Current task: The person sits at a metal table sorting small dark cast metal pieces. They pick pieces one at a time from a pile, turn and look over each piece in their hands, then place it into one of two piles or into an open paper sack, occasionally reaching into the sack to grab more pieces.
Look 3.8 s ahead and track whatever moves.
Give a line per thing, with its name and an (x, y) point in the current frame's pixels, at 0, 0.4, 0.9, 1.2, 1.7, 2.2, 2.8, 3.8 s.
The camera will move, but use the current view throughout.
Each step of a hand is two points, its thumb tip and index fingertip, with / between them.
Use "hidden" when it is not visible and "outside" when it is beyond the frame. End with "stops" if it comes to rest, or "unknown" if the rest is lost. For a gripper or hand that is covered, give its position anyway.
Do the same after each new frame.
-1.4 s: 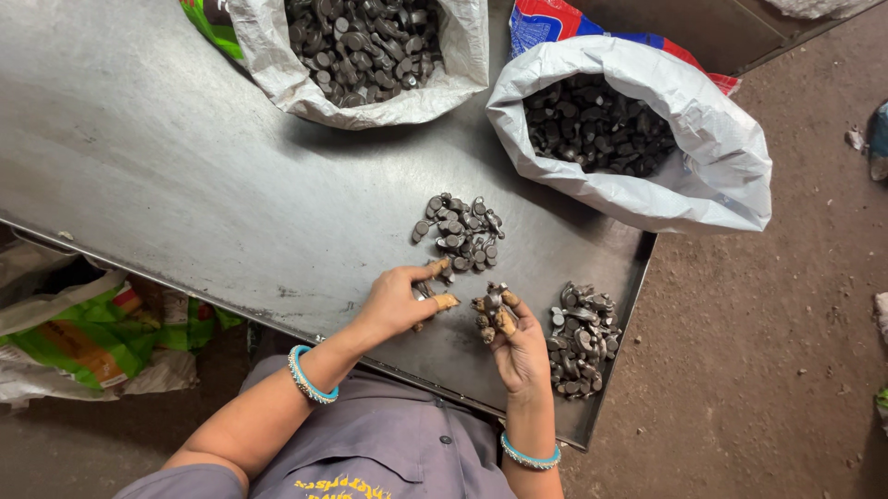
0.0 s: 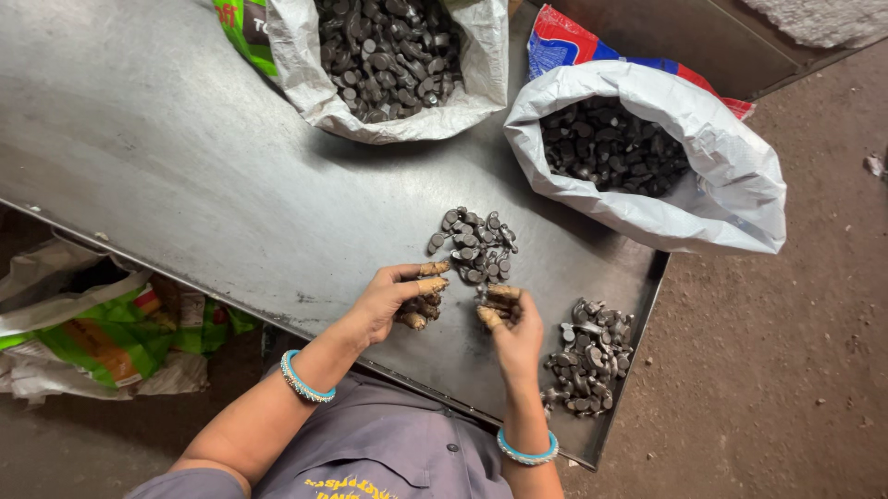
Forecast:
handful of dark metal pieces: (494, 308) (465, 317) (542, 330) hidden hidden hidden hidden hidden
handful of dark metal pieces: hidden hidden hidden (422, 242) (429, 252) (440, 288) (449, 327) (463, 328)
left hand: (438, 281)/(448, 269) (461, 290)/(472, 290) (445, 275)/(454, 267) (436, 229)/(431, 202) (446, 240)/(442, 223) (453, 278)/(449, 265) (455, 290)/(472, 301) (457, 289)/(476, 303)
right hand: (482, 307)/(494, 290) (488, 318)/(491, 299) (555, 321)/(554, 310) (621, 331)/(632, 327) (470, 304)/(490, 287) (528, 323)/(517, 303) (494, 306)/(499, 286) (511, 316)/(502, 296)

